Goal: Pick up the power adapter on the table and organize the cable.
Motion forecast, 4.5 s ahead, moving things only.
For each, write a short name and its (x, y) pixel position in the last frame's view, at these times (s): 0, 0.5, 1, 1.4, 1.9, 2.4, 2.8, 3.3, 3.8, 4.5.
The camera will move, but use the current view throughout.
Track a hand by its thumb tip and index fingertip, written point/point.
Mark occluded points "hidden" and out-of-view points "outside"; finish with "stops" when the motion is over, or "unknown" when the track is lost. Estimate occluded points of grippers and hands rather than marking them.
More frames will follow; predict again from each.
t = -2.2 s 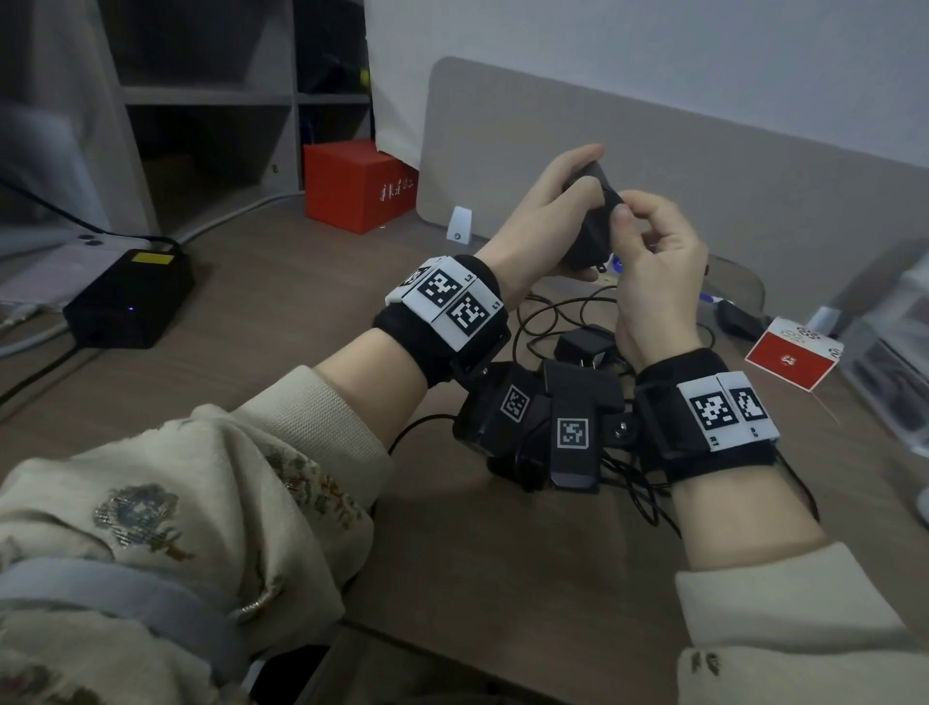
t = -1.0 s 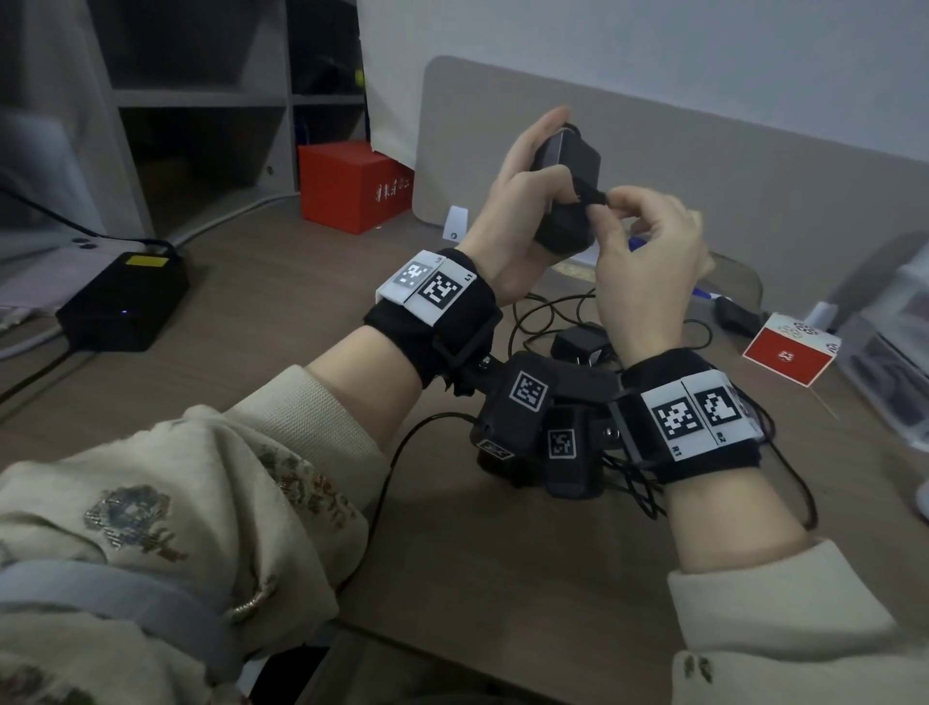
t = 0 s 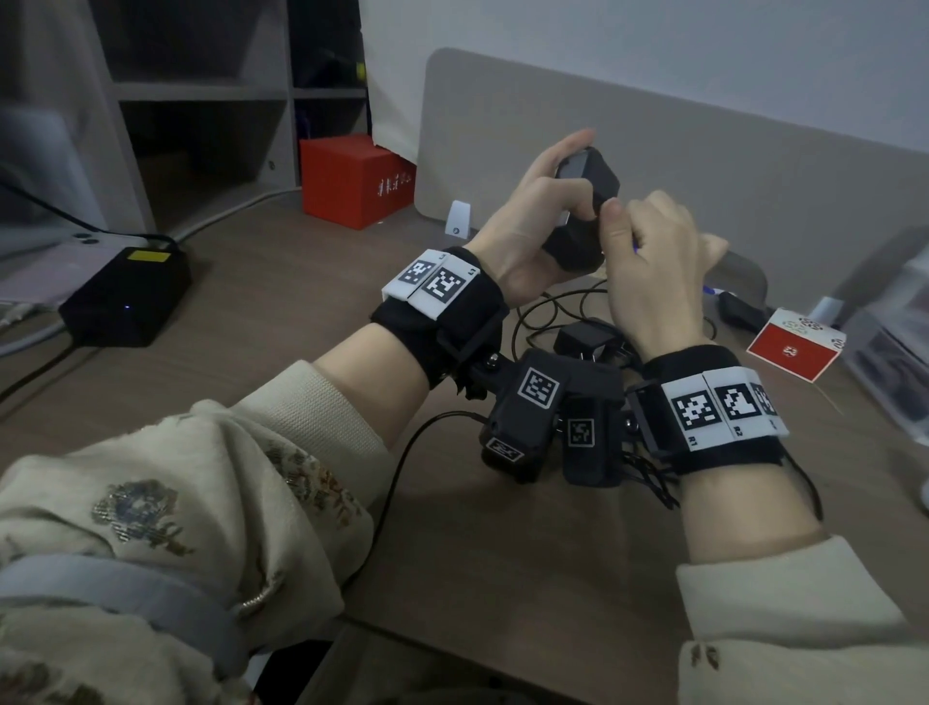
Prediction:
black power adapter with cable: (584, 209) (580, 219) (573, 219) (569, 232) (568, 233) (570, 227) (568, 203) (573, 206) (572, 213) (551, 176)
left hand: (580, 225)/(599, 144) (580, 234)/(602, 153) (574, 224)/(592, 157) (590, 183)/(599, 198) (576, 190)/(593, 182) (577, 180)/(585, 195) (562, 156)/(572, 170) (571, 160)/(589, 163) (569, 158)/(549, 163) (572, 135)/(567, 151)
right hand: (619, 198)/(621, 255) (618, 201)/(613, 256) (603, 195)/(617, 255) (597, 215)/(607, 266) (595, 207)/(597, 256) (594, 199)/(601, 239) (587, 193)/(595, 191) (592, 200)/(592, 203) (616, 178)/(598, 169) (605, 130)/(529, 154)

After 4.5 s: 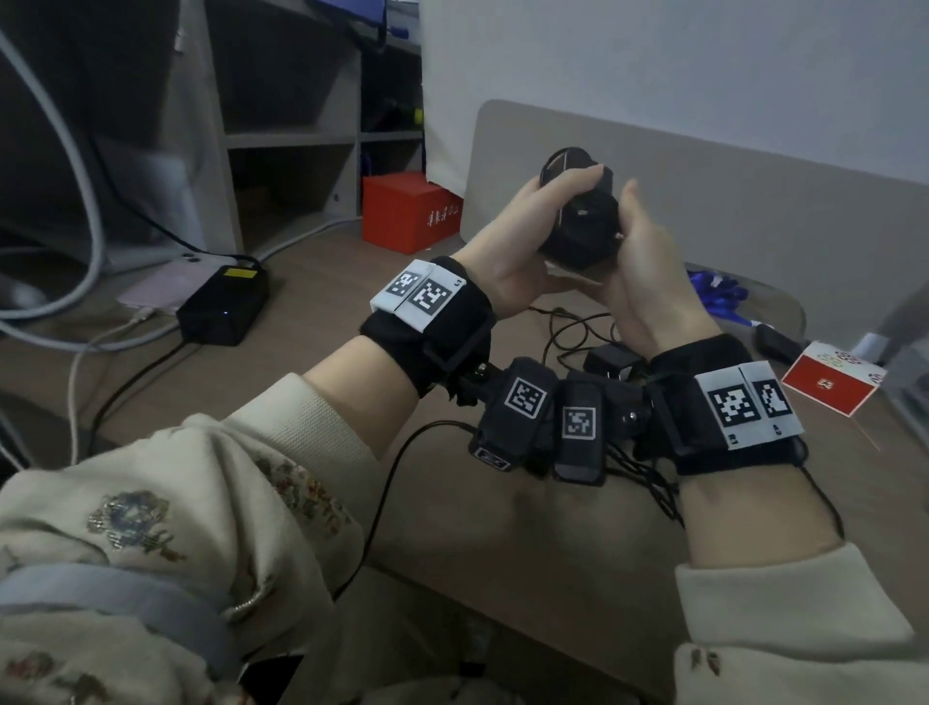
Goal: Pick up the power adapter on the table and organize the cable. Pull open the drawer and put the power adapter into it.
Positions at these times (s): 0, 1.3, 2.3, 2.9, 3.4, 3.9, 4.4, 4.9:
black power adapter with cable: (581, 215) outside outside outside outside outside outside hidden
left hand: (598, 183)/(596, 194) outside outside outside outside outside (285, 136)/(260, 160) (579, 208)/(570, 227)
right hand: (628, 178)/(562, 196) outside outside outside outside outside (281, 167)/(262, 186) (565, 246)/(550, 253)

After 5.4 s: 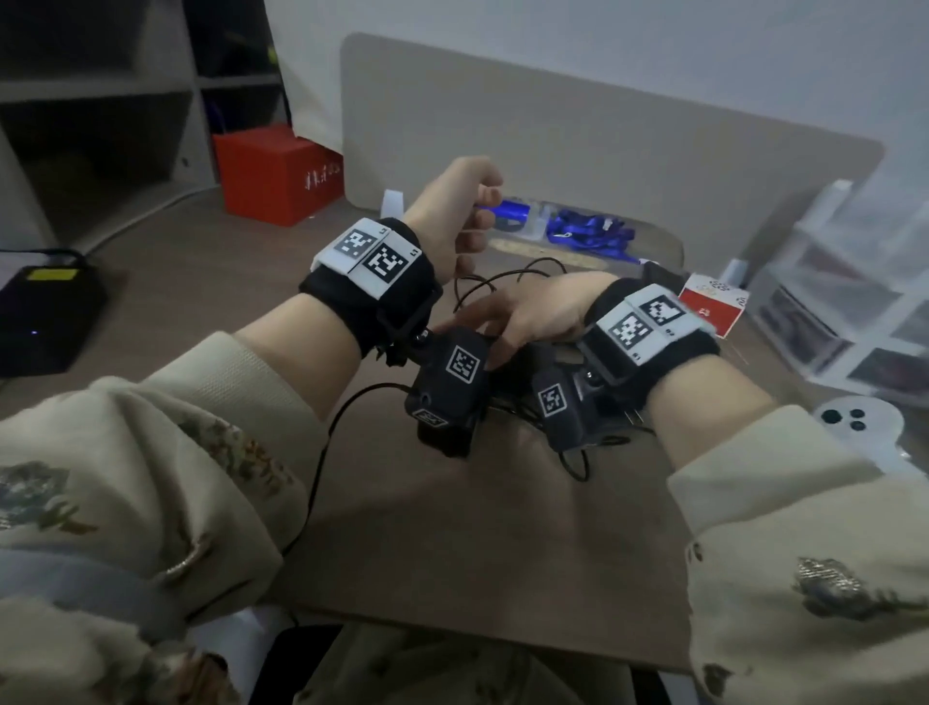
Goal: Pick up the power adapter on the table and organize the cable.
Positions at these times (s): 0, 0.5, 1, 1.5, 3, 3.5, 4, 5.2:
black power adapter with QR sticker and cable: (446, 436) (446, 436) (454, 470) (466, 425) (411, 125) (367, 99) (420, 167) (451, 191)
left hand: (499, 185)/(492, 200) (520, 199)/(511, 214) (528, 219)/(526, 227) (502, 243)/(496, 243) (418, 120)/(414, 146) (378, 101)/(363, 112) (427, 169)/(410, 171) (455, 182)/(470, 206)
right hand: (484, 377)/(442, 350) (475, 415)/(455, 393) (470, 444)/(457, 410) (465, 373)/(471, 375) (524, 266)/(527, 256) (590, 316)/(589, 322) (759, 99)/(742, 104) (508, 278)/(511, 303)

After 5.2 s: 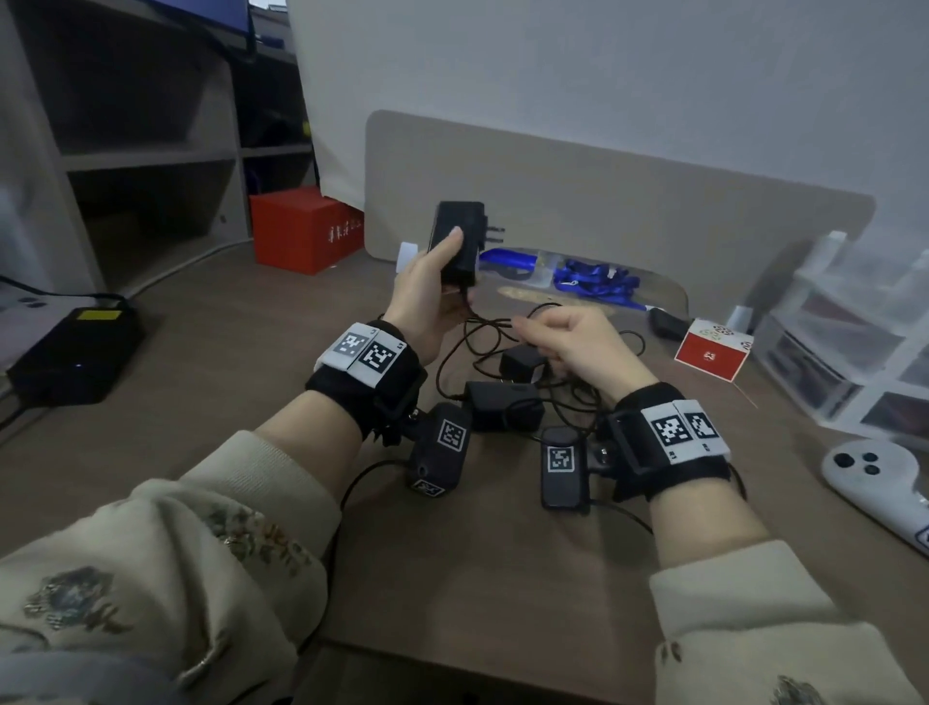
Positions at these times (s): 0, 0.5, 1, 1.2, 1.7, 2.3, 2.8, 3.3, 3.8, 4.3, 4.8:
black power adapter with QR sticker and cable: (459, 241) (494, 300) (505, 336) (513, 335) (518, 301) (493, 279) (499, 292) (502, 352) (497, 334) (503, 328) (445, 306)
left hand: (461, 233)/(476, 255) (492, 286)/(486, 298) (505, 316)/(491, 328) (509, 310)/(501, 336) (504, 264)/(506, 307) (475, 241)/(473, 291) (494, 257)/(463, 303) (509, 313)/(503, 331) (540, 361)/(518, 330) (514, 341)/(504, 311) (463, 310)/(449, 289)
right hand: (511, 319)/(514, 343) (525, 329)/(533, 338) (542, 306)/(548, 310) (546, 297)/(550, 307) (538, 314)/(525, 330) (526, 330)/(510, 339) (532, 323)/(528, 335) (522, 326)/(524, 330) (513, 327)/(517, 332) (557, 279)/(539, 303) (699, 260)/(674, 282)

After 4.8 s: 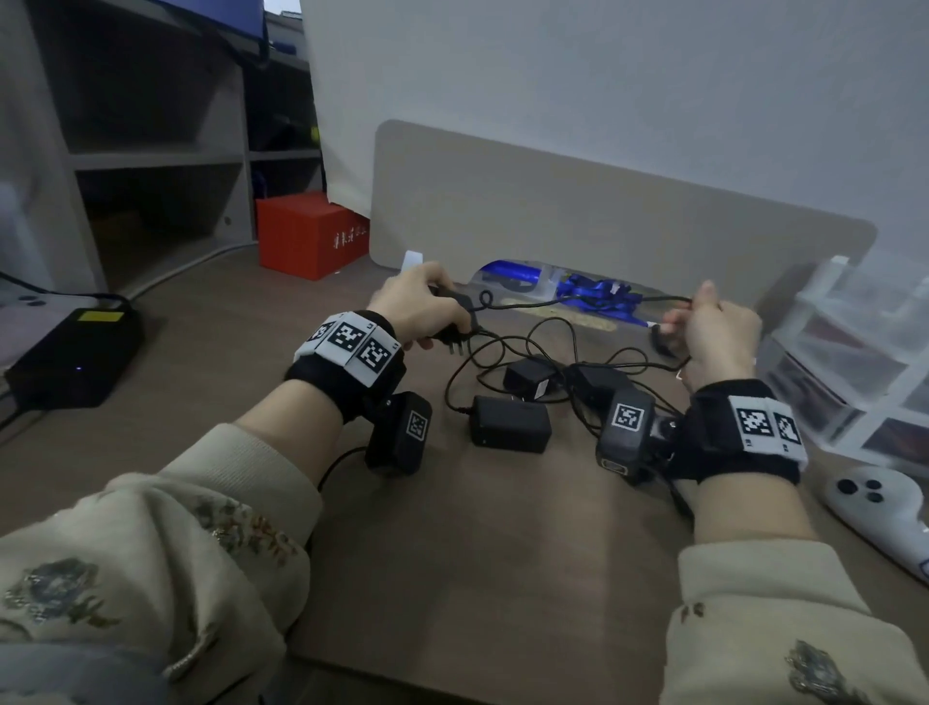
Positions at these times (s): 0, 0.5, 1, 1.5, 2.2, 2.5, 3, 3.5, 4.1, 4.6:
black power adapter with QR sticker and cable: (451, 318) (461, 346) (448, 315) (495, 338) (499, 341) (520, 369) (501, 266) (451, 248) (448, 268) (490, 293)
left hand: (471, 323)/(456, 302) (480, 332)/(472, 321) (454, 292)/(447, 298) (512, 313)/(502, 318) (520, 325)/(512, 319) (537, 372)/(536, 358) (505, 244)/(510, 251) (444, 231)/(455, 239) (438, 252)/(442, 260) (491, 274)/(496, 285)
right hand: (707, 282)/(682, 302) (708, 268)/(681, 277) (684, 294)/(719, 268) (625, 272)/(622, 256) (561, 310)/(574, 327) (621, 267)/(613, 292) (557, 316)/(568, 330) (638, 343)/(606, 314) (620, 276)/(659, 224) (578, 289)/(571, 251)

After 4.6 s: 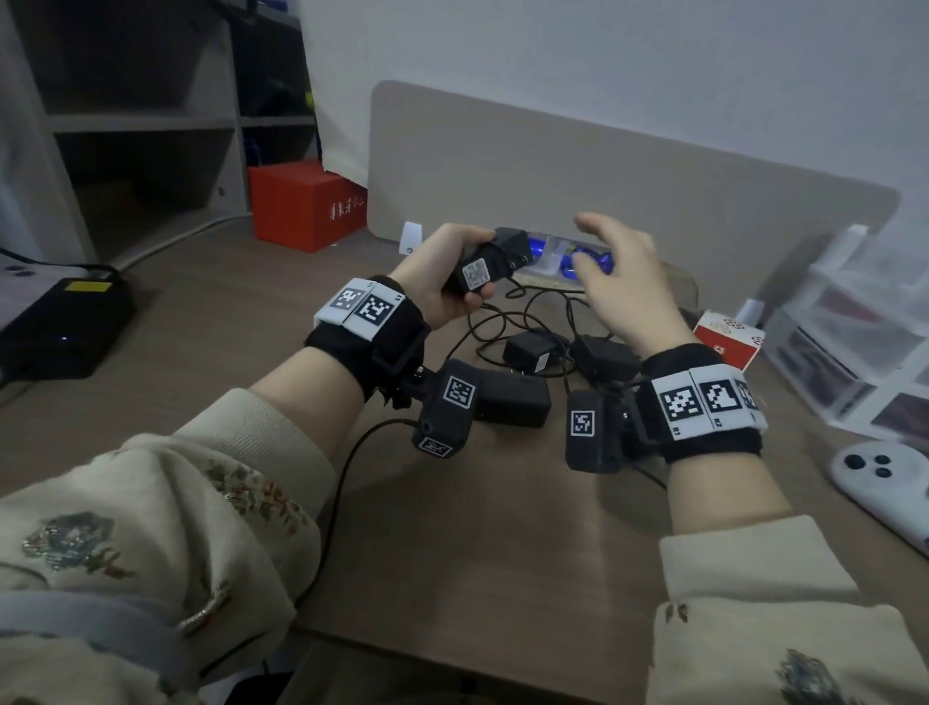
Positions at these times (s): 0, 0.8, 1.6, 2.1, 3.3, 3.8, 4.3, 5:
black power adapter with QR sticker and cable: (488, 262) (499, 251) (453, 243) (485, 268) (520, 246) (494, 237) (478, 248) (521, 314)
left hand: (489, 241)/(494, 253) (493, 227)/(499, 247) (438, 214)/(420, 233) (480, 238)/(456, 249) (513, 177)/(512, 224) (487, 180)/(487, 217) (479, 194)/(472, 222) (555, 251)/(544, 311)
right hand: (580, 257)/(574, 216) (513, 296)/(495, 295) (521, 267)/(514, 283) (552, 251)/(544, 267) (539, 268)/(537, 296) (513, 284)/(507, 313) (515, 266)/(510, 278) (521, 263)/(533, 283)

